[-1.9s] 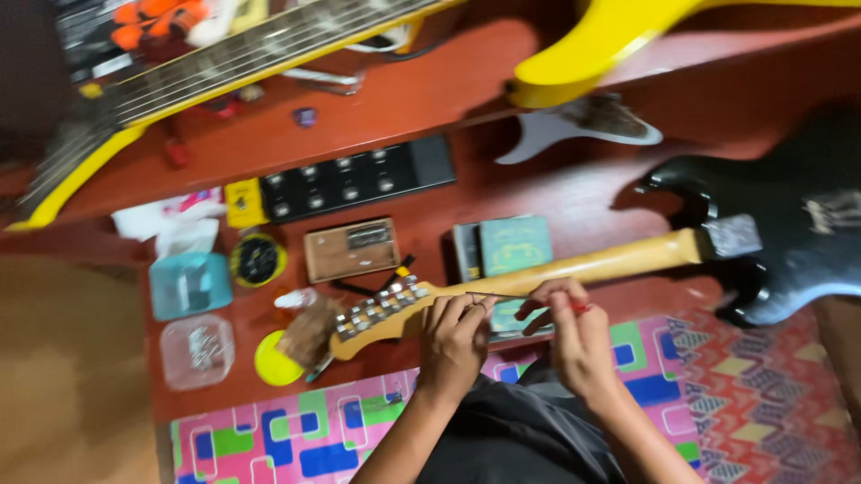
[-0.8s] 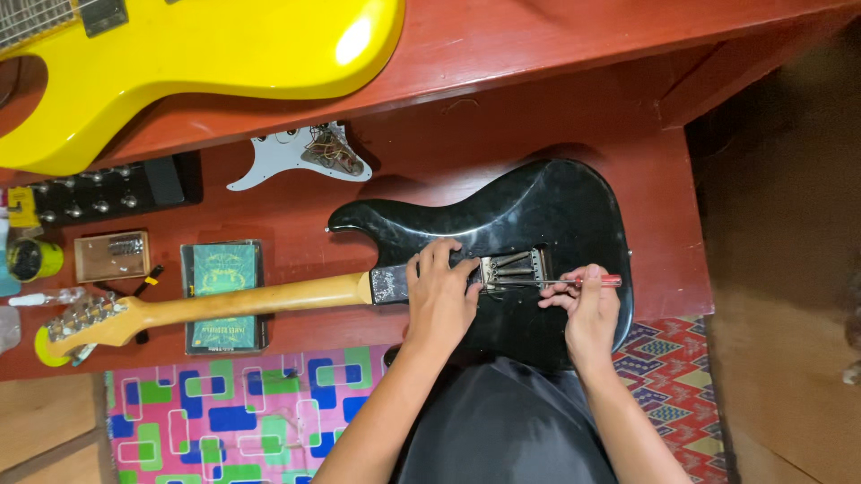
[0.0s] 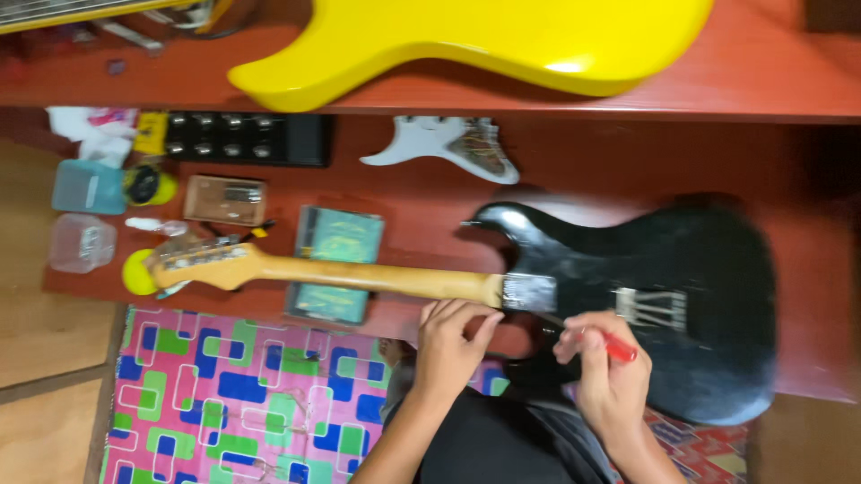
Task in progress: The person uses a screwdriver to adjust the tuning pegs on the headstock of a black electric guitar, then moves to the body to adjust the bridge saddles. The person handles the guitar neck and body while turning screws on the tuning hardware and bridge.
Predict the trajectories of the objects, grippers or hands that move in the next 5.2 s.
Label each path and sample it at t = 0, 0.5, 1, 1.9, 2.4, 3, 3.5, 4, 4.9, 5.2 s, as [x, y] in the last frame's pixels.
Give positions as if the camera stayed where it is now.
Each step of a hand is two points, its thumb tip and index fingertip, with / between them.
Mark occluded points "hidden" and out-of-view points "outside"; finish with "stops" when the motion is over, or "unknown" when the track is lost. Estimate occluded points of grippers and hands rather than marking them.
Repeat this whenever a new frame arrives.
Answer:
red-handled screwdriver: [592, 336] [227, 297] [229, 273] [229, 276] [225, 262] [188, 251] [151, 239] [148, 240] [167, 240] [163, 232]
left hand: [499, 316]/[494, 318] [209, 303]/[205, 303] [213, 263]/[219, 265] [226, 263]/[231, 260] [226, 262]/[229, 261] [131, 261]/[138, 246] [128, 242]/[132, 233] [129, 240]/[119, 230] [113, 230]/[123, 217] [128, 235]/[138, 213]
right hand: [595, 332]/[571, 324] [222, 288]/[230, 303] [224, 268]/[231, 277] [216, 275]/[231, 278] [212, 258]/[230, 264] [202, 258]/[203, 255] [179, 247]/[173, 234] [189, 255]/[176, 229] [205, 255]/[210, 236] [198, 241]/[203, 214]

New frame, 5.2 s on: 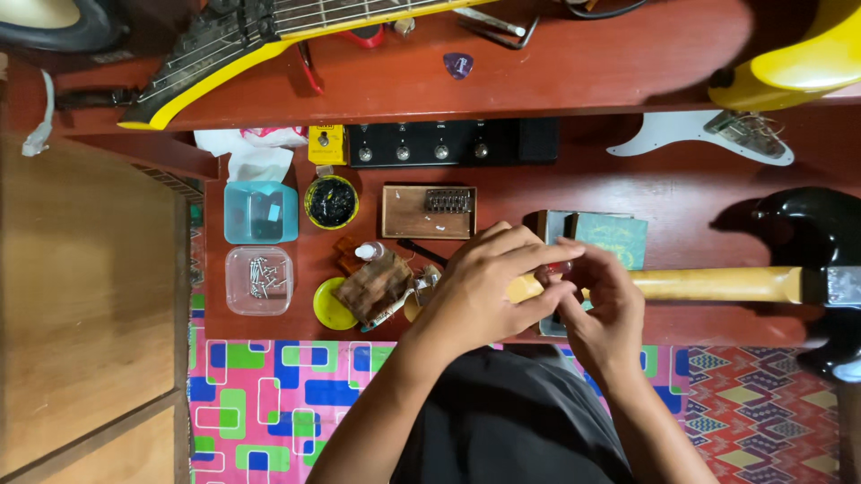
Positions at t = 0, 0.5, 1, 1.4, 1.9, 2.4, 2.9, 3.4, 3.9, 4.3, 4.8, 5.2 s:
red-handled screwdriver: [552, 274] [565, 272] [553, 270] [566, 270] [580, 280] [600, 286] [588, 272] [589, 259] [579, 274] [591, 278] [594, 280] [580, 279]
left hand: [570, 289]/[576, 260] [541, 274]/[549, 252] [510, 281]/[509, 280] [512, 282]/[505, 283] [507, 286]/[509, 276] [511, 281]/[512, 273] [509, 285]/[510, 274] [518, 287]/[512, 285] [517, 287]/[520, 286] [514, 279]/[525, 275] [514, 282]/[511, 279] [512, 285]/[511, 278]
right hand: [549, 276]/[560, 243] [553, 278]/[560, 244] [554, 271]/[552, 263] [582, 269]/[572, 248] [577, 288]/[570, 274] [598, 288]/[588, 269] [582, 278]/[575, 262] [598, 257]/[598, 236] [575, 278]/[573, 250] [595, 282]/[597, 258] [622, 279]/[606, 267] [610, 275]/[596, 265]

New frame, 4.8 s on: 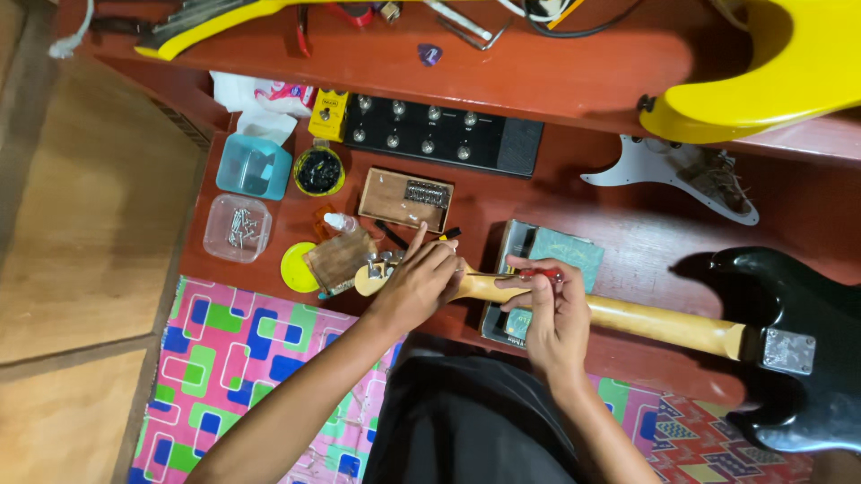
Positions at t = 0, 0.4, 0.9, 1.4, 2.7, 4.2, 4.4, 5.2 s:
red-handled screwdriver: [522, 274] [509, 271] [506, 271] [506, 271] [489, 241] hidden hidden [242, 192]
blue plastic container: [254, 167] [254, 167] [254, 167] [254, 167] [254, 167] [263, 168] [242, 161] [237, 239]
clear plastic container of screws: [237, 227] [237, 227] [237, 227] [237, 227] [237, 227] [237, 227] [237, 227] [221, 162]
left hand: [461, 271]/[459, 268] [460, 275]/[460, 268] [458, 276]/[459, 271] [459, 275]/[457, 269] [470, 279]/[463, 270] [234, 163]/[235, 167] [209, 154]/[214, 161] [203, 231]/[213, 227]
right hand: [546, 277]/[535, 265] [536, 272]/[526, 262] [531, 271]/[522, 261] [528, 271]/[518, 260] [496, 237]/[497, 212] [245, 269]/[251, 269] [246, 278]/[250, 273] [238, 198]/[247, 191]

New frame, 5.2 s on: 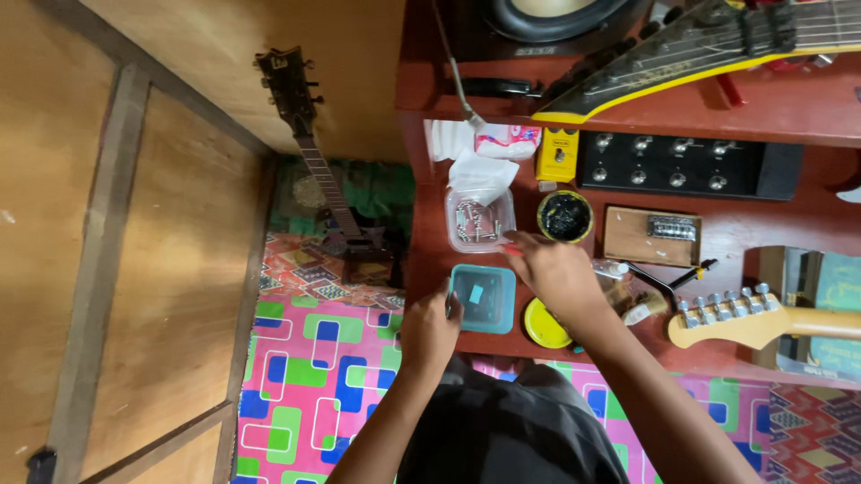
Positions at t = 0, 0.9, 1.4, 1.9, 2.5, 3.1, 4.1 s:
red-handled screwdriver: [510, 249] [856, 331] outside outside outside outside outside
blue plastic container: [482, 298] [518, 289] stops
clear plastic container of screws: [480, 219] [516, 218] stops
left hand: [453, 295]/[452, 288] [797, 312]/[771, 304] [772, 312]/[768, 309] [778, 309]/[773, 308] [782, 311]/[784, 298] outside outside
right hand: [510, 256]/[512, 248] outside/[839, 338] outside/[854, 332] outside/[851, 333] outside outside/[854, 276] [855, 317]/outside

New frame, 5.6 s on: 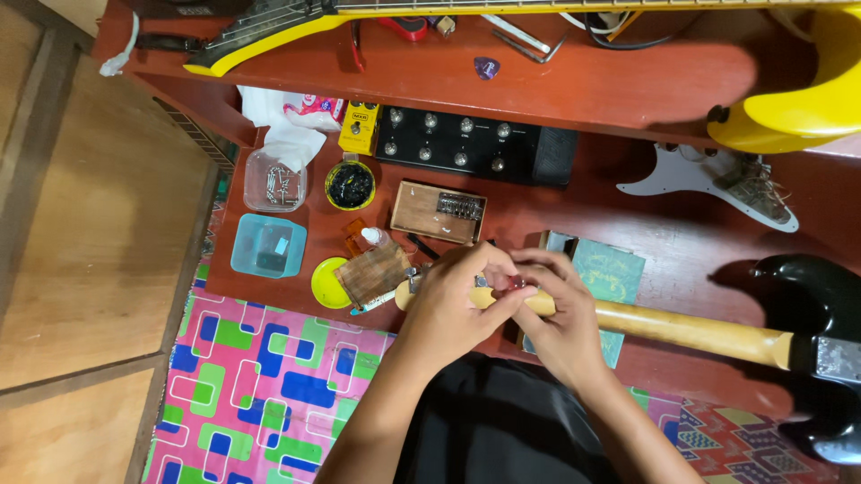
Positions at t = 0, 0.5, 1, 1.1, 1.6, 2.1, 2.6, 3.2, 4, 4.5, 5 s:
red-handled screwdriver: [513, 282] [519, 278] [513, 276] [512, 275] [528, 279] [548, 275] [412, 272] [469, 313] [524, 293] [512, 289] [497, 283]
left hand: [524, 295]/[519, 272] [528, 293]/[536, 266] [525, 285]/[527, 269] [519, 294]/[520, 260] [482, 288]/[482, 289] [465, 299]/[464, 294] [262, 254]/[255, 250] [270, 243]/[280, 233] [454, 292]/[455, 273] [465, 292]/[467, 283] [486, 284]/[500, 268]
right hand: [506, 290]/[503, 274] [511, 290]/[502, 277] [511, 291]/[508, 263] [514, 288]/[508, 271] [534, 284]/[529, 263] [564, 282]/[566, 259] [422, 278]/[436, 261] [466, 316]/[482, 308] [528, 289]/[514, 294] [517, 291]/[508, 288] [487, 291]/[502, 267]

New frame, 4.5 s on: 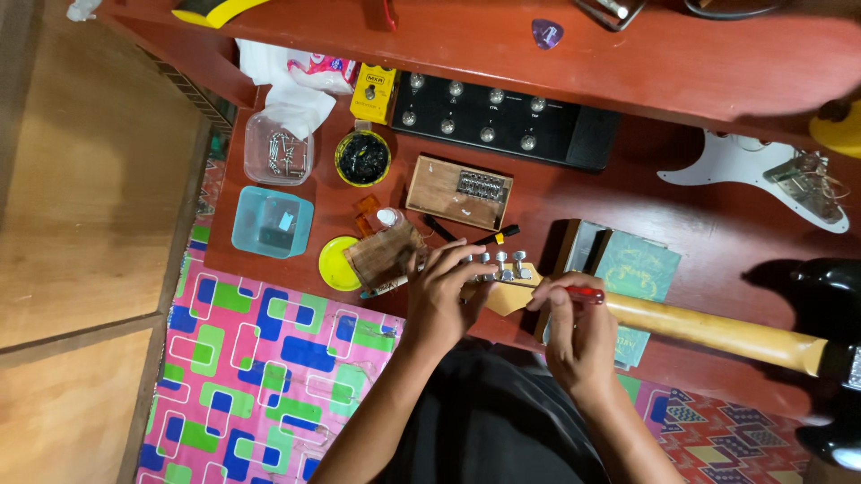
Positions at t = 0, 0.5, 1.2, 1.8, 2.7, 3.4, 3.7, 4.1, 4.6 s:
red-handled screwdriver: [554, 289] [544, 286] [516, 270] [530, 262] [537, 284] [539, 290] [545, 284] [549, 282] [550, 304]
left hand: [494, 283]/[497, 274] [539, 292]/[556, 275] [551, 278]/[543, 263] [537, 276]/[545, 257] [553, 302]/[537, 284] [553, 306]/[553, 287] [506, 288]/[514, 272] [497, 279]/[492, 278] [486, 283]/[489, 279]
right hand: [560, 292]/[548, 286] [526, 290]/[547, 266] [518, 281]/[520, 284] [525, 271]/[534, 240] [520, 290]/[522, 269] [517, 293]/[517, 276] [534, 290]/[547, 260] [539, 283]/[538, 269] [558, 322]/[556, 288]

